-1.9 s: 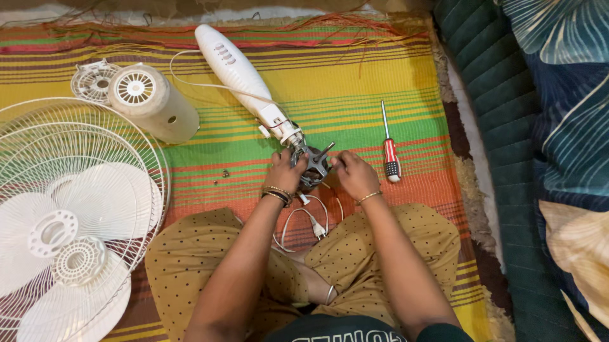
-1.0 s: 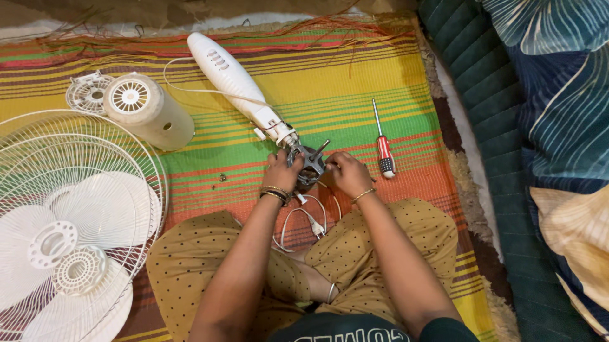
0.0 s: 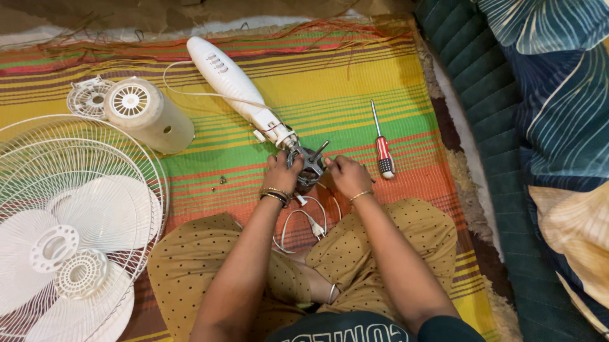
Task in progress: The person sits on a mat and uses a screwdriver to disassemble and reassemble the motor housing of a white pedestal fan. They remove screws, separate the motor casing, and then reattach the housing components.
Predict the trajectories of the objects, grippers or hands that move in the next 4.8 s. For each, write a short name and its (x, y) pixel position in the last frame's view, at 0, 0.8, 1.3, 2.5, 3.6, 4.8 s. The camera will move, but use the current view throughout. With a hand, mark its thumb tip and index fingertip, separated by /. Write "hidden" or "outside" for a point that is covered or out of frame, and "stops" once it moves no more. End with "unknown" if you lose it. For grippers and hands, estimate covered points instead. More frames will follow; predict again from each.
white fan body with attached metal motor: (258, 113) (259, 111) (259, 111) (265, 111) (278, 105) (277, 101)
left hand: (303, 158)/(287, 154) (302, 157)/(287, 155) (302, 157)/(287, 153) (303, 156)/(290, 154) (318, 174)/(311, 150) (310, 172)/(304, 152)
right hand: (326, 162)/(332, 163) (323, 162)/(331, 168) (328, 159)/(334, 164) (329, 161)/(335, 167) (325, 172)/(344, 155) (331, 166)/(339, 139)

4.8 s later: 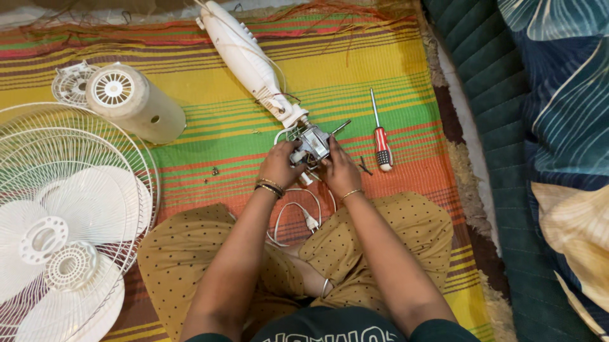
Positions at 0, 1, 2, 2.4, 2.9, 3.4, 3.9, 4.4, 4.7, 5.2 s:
white fan body with attached metal motor: (269, 94) (269, 91) (244, 101) (241, 106) (242, 108) (241, 109) (240, 109) stops
left hand: (303, 169)/(297, 147) (300, 166)/(297, 141) (275, 149)/(253, 151) (265, 151)/(259, 145) (272, 161)/(268, 154) (270, 165)/(278, 156) (275, 149)/(279, 148) (269, 145)/(274, 142) (268, 145)/(275, 141) (245, 139)/(252, 138)
right hand: (325, 161)/(334, 135) (312, 162)/(334, 141) (315, 168)/(311, 159) (299, 172)/(298, 167) (298, 172)/(300, 168) (299, 173)/(299, 168) (295, 168)/(304, 171) (303, 179)/(294, 171) (291, 174)/(300, 170) (294, 172)/(297, 170)

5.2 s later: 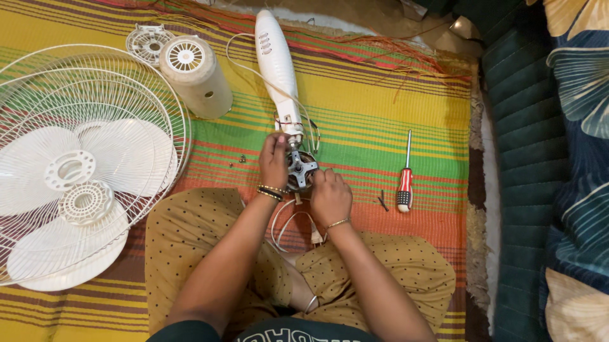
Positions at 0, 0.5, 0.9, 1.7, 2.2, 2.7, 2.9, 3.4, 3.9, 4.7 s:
white fan body with attached metal motor: (285, 104) (284, 105) (285, 106) (284, 104) (286, 107) (285, 108) (285, 107) (289, 106) (320, 111) (336, 115)
left hand: (280, 137)/(286, 138) (286, 144)/(273, 140) (278, 144)/(278, 149) (273, 142)/(279, 150) (277, 143)/(291, 150) (278, 146)/(293, 149) (282, 145)/(297, 151) (294, 146)/(291, 158) (299, 149)/(303, 153) (291, 143)/(288, 142)
right hand: (316, 182)/(318, 181) (315, 182)/(320, 181) (317, 183)/(320, 182) (315, 185)/(319, 183) (316, 183)/(320, 175) (317, 190)/(319, 187) (318, 192)/(318, 185) (325, 182)/(326, 178) (323, 192)/(328, 188) (300, 208)/(308, 187)

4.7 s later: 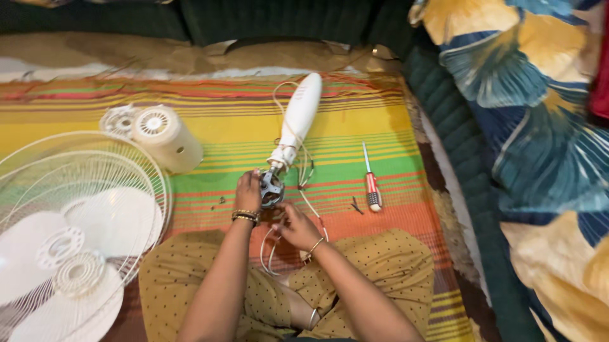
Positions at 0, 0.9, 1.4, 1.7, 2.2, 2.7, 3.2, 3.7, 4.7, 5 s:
long dark screw: (355, 201) (341, 189) (332, 182) (288, 187) (286, 189) hidden hidden hidden hidden hidden
right hand: (275, 227)/(278, 206) (353, 200)/(359, 199) (335, 184)/(333, 181) (294, 189)/(298, 185) (290, 186)/(297, 187) (285, 184)/(290, 183) (288, 184)/(292, 184) (283, 183)/(295, 191) stops

